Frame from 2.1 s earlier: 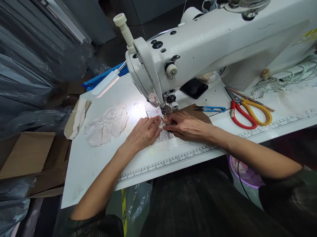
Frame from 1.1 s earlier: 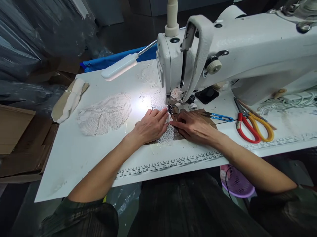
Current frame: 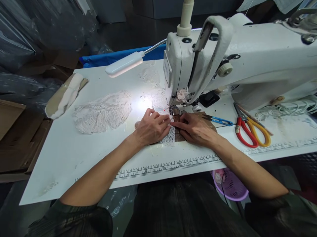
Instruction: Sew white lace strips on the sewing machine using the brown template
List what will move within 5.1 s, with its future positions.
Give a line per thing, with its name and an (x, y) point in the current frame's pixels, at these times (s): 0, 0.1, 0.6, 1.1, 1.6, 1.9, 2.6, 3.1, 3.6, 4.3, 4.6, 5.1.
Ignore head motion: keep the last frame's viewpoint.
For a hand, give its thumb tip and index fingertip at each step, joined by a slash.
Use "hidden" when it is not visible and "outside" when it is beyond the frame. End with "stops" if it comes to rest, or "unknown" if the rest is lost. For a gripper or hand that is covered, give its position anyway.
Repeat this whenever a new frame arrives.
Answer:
white lace piece: (168, 132) (169, 131) (169, 127) (167, 121) (167, 120) (168, 120) (167, 121) (166, 120) (167, 122) (168, 117) stops
left hand: (170, 127)/(171, 124) (169, 126)/(172, 123) (170, 121)/(170, 116) (168, 118)/(168, 112) (170, 132)/(169, 130) (170, 129)/(168, 131) (170, 136)/(171, 131) (170, 132)/(169, 131) (168, 124)/(168, 124) (170, 133)/(171, 133) stops
right hand: (180, 129)/(170, 125) (180, 128)/(170, 125) (180, 125)/(171, 119) (187, 124)/(179, 115) (192, 126)/(184, 119) (191, 127)/(183, 120) (176, 135)/(174, 130) (174, 130)/(174, 134) (179, 129)/(170, 125) (183, 128)/(173, 124) (183, 129)/(172, 127) (182, 129)/(172, 128)

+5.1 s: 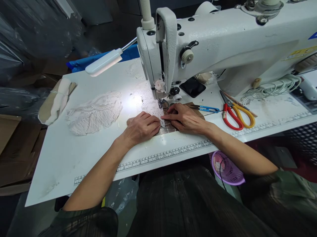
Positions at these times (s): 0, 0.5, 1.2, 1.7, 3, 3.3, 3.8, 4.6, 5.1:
white lace piece: (155, 110) (154, 108) (148, 102) (148, 99) (143, 93) stops
white lace piece: (95, 114) (95, 114) (95, 114) (95, 114) (95, 114) (95, 114) (95, 114) (136, 132) (172, 155)
left hand: (159, 125)/(160, 128) (160, 131)/(160, 130) (159, 129)/(161, 123) (160, 127)/(162, 117) (161, 121)/(160, 108) (159, 121)/(160, 105) (157, 118)/(148, 103) (140, 128)/(131, 133) (167, 150)/(164, 147)
right hand: (171, 121)/(161, 121) (171, 122)/(162, 120) (168, 118)/(160, 114) (168, 117)/(160, 112) (173, 98)/(174, 108) (170, 108)/(171, 109) (173, 113)/(167, 108) (165, 138)/(156, 117) (178, 142)/(182, 148)

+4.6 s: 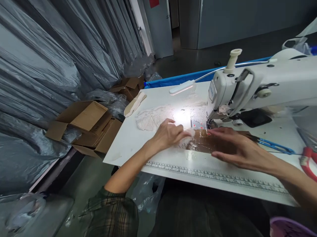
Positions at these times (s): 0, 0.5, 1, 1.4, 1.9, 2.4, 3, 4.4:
white lace piece: (186, 138) (222, 171) (212, 142) (211, 141) (196, 142) (196, 140) (198, 140) (198, 142)
left hand: (191, 136)/(180, 138) (216, 165)/(211, 161) (197, 134)/(197, 131) (202, 137)/(198, 133) (195, 139)/(191, 129) (196, 135)/(190, 127) (197, 139)/(188, 121) (195, 138)/(187, 122)
right hand: (213, 153)/(206, 132) (233, 161)/(232, 170) (229, 135)/(242, 141) (221, 135)/(226, 137) (214, 136)/(208, 133) (213, 140)/(205, 133) (213, 142)/(204, 135) (214, 142)/(205, 137)

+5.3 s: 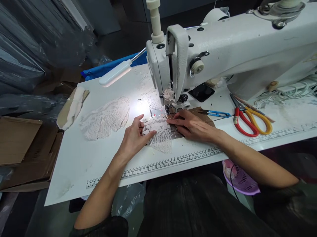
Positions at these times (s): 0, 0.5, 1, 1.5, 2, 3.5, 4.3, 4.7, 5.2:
white lace piece: (159, 134) (160, 133) (158, 133) (160, 134) (162, 136) (164, 130) (166, 127) (166, 126) (166, 121)
left hand: (155, 132)/(144, 115) (157, 131)/(145, 116) (156, 130)/(144, 116) (155, 125)/(154, 120) (165, 131)/(167, 123) (166, 123)/(167, 114) (167, 125)/(168, 125) (168, 126)/(168, 120) (167, 121)/(168, 115)
right hand: (177, 126)/(166, 123) (179, 124)/(168, 120) (177, 133)/(167, 133) (176, 133)/(167, 133) (176, 133)/(166, 132) (177, 127)/(168, 125) (176, 127)/(167, 125) (176, 125)/(166, 121) (177, 122)/(168, 114)

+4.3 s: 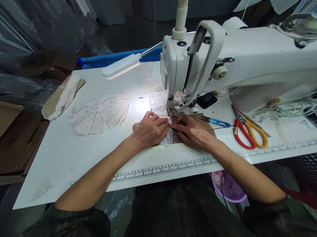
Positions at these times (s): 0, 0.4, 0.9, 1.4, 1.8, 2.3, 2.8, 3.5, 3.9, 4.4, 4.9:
white lace piece: (166, 130) (166, 129) (167, 123) (164, 123) (165, 124) (162, 124) (164, 120) stops
left hand: (168, 128)/(169, 128) (168, 130)/(169, 123) (168, 124)/(169, 118) (163, 123)/(166, 118) (166, 131)/(165, 132) (162, 119)/(163, 118) (166, 132)/(165, 132) (167, 134)/(168, 135) (166, 134)/(167, 135) (166, 134)/(170, 135) (166, 135)/(168, 137)
right hand: (177, 131)/(168, 128) (177, 129)/(167, 124) (179, 127)/(170, 117) (197, 134)/(187, 124) (179, 141)/(175, 129) (173, 136)/(167, 129) (173, 141)/(168, 136) (179, 126)/(172, 121) (179, 127)/(170, 122) (179, 128)/(171, 124) (178, 131)/(169, 128)

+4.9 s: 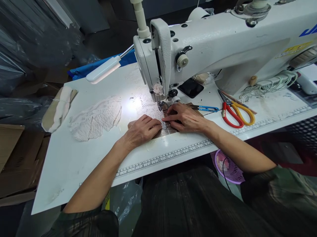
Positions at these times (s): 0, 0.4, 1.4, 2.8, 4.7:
white lace piece: (155, 113) (154, 112) (152, 109) (147, 101) (145, 101)
left hand: (159, 128)/(161, 129) (161, 133)/(162, 130) (161, 131)/(161, 122) (163, 126)/(160, 111) (111, 116)/(106, 106)
right hand: (170, 122)/(161, 121) (169, 124)/(163, 123) (168, 118)/(161, 116) (171, 115)/(167, 116) (167, 126)/(158, 125)

